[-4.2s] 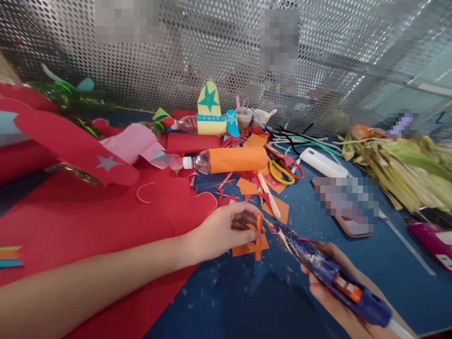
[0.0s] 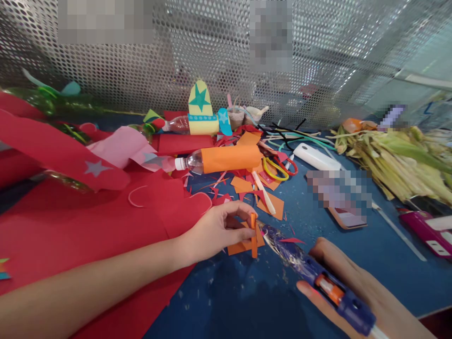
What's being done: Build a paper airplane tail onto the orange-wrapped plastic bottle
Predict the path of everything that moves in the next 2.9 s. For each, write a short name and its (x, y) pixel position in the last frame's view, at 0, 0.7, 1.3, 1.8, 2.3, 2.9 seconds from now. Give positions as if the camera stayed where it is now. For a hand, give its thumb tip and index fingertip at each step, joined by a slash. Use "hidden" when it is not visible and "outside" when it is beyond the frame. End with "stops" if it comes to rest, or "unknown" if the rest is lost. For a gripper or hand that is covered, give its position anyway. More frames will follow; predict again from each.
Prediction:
right hand: (301, 270)/(311, 281) (302, 273)/(314, 284) (305, 273)/(312, 281) (304, 278)/(316, 295) (302, 273)/(315, 285) (304, 282)/(320, 298)

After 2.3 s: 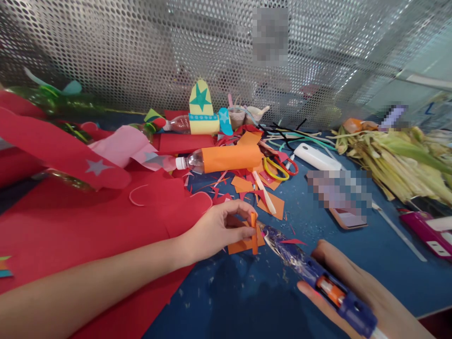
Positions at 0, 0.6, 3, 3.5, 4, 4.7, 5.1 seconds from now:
dark blue hot glue gun: (319, 280) (321, 284) (320, 291) (337, 288) (355, 285) (299, 208) (299, 206)
thin rolled orange paper tube: (254, 234) (254, 234) (255, 228) (254, 225) (254, 223) (258, 228) (259, 228)
left hand: (257, 234)/(253, 221) (257, 233)/(253, 220) (255, 227)/(251, 214) (254, 222)/(250, 212) (255, 223)/(249, 212) (258, 228)/(252, 218) (259, 230)/(254, 224)
right hand: (302, 272)/(315, 284) (304, 281)/(320, 298) (310, 293)/(325, 305) unknown

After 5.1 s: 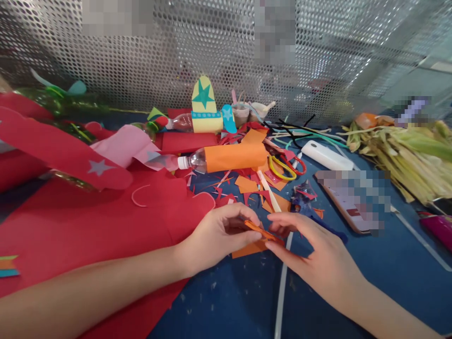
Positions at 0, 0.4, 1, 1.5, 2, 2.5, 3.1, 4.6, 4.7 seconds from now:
thin rolled orange paper tube: (263, 233) (264, 240) (267, 246) (265, 244) (274, 240) (277, 247) (273, 242) (263, 228) (264, 226)
left hand: (264, 235)/(258, 228) (263, 244)/(262, 239) (262, 248)/(261, 246) (261, 246)/(267, 249) (259, 243)/(259, 232) (261, 244)/(265, 243) (260, 241)/(263, 239) (252, 222)/(251, 221) (252, 224)/(250, 222)
right hand: (273, 236)/(268, 226) (276, 241)/(270, 242) (277, 247)/(268, 244) (280, 249)/(268, 243) (282, 242)/(275, 239) (272, 244)/(273, 249) (279, 235)/(271, 243) (274, 236)/(265, 233) (279, 232)/(270, 227)

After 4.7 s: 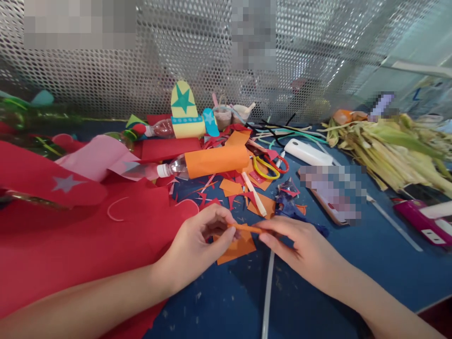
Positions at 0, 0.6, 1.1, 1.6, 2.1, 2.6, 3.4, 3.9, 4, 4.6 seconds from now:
dark blue hot glue gun: (292, 210) (291, 210) (286, 210) (283, 215) (294, 215) stops
thin rolled orange paper tube: (249, 229) (247, 227) (242, 218) stops
red paper cutout scrap: hidden (287, 193) (281, 178) (251, 179) (245, 109) hidden hidden hidden hidden hidden
left hand: (234, 229)/(233, 228) (230, 232)/(236, 241) (244, 210)/(247, 212) (256, 171)/(259, 178) (240, 123)/(246, 127) (263, 127)/(261, 120) (226, 265)/(227, 246) (229, 271)/(226, 248) (228, 268)/(228, 253) (223, 259)/(232, 258)
right hand: (262, 235)/(254, 230) (303, 224)/(296, 205) (312, 226)/(298, 208) (314, 228)/(296, 213) (315, 224)/(303, 210) (315, 224)/(304, 206) (250, 217)/(246, 216) (247, 253)/(243, 257) (248, 251)/(243, 257) (247, 246)/(244, 252)

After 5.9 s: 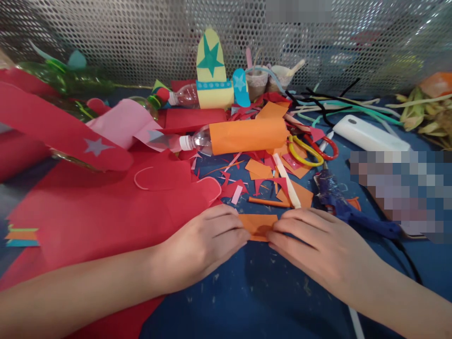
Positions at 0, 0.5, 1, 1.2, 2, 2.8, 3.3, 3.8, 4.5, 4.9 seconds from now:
right hand: (280, 238)/(270, 241) (272, 242)/(267, 244) (275, 243)/(274, 256) (273, 243)/(274, 255) (274, 240)/(270, 250) (273, 244)/(267, 248) (274, 239)/(269, 248) (273, 240)/(266, 246) (274, 240)/(270, 248) (276, 244)/(275, 257)

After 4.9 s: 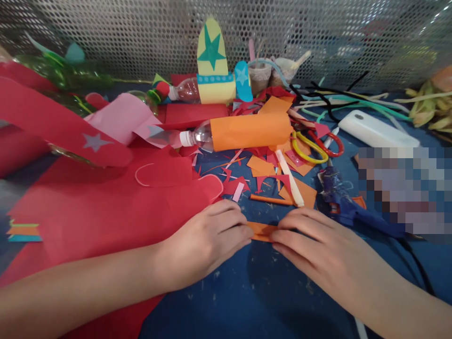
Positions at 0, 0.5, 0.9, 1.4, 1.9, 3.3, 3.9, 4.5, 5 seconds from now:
small orange paper rectangle: (262, 232) (262, 232) (262, 231) (262, 230) (260, 229) (262, 226) (261, 226) (273, 213) (281, 207)
left hand: (252, 240)/(259, 238) (252, 241)/(259, 243) (252, 238)/(255, 237) (248, 237)/(255, 237) (248, 235)/(253, 233) (248, 231)/(256, 229) (247, 229)/(257, 231) (256, 219)/(271, 221) (281, 210)/(289, 205)
right hand: (278, 242)/(277, 255) (277, 236)/(272, 246) (279, 238)/(271, 243) (279, 235)/(271, 239) (284, 234)/(273, 238) (278, 231)/(275, 239) (275, 231)/(272, 235) (285, 218)/(282, 220) (300, 215)/(301, 222)

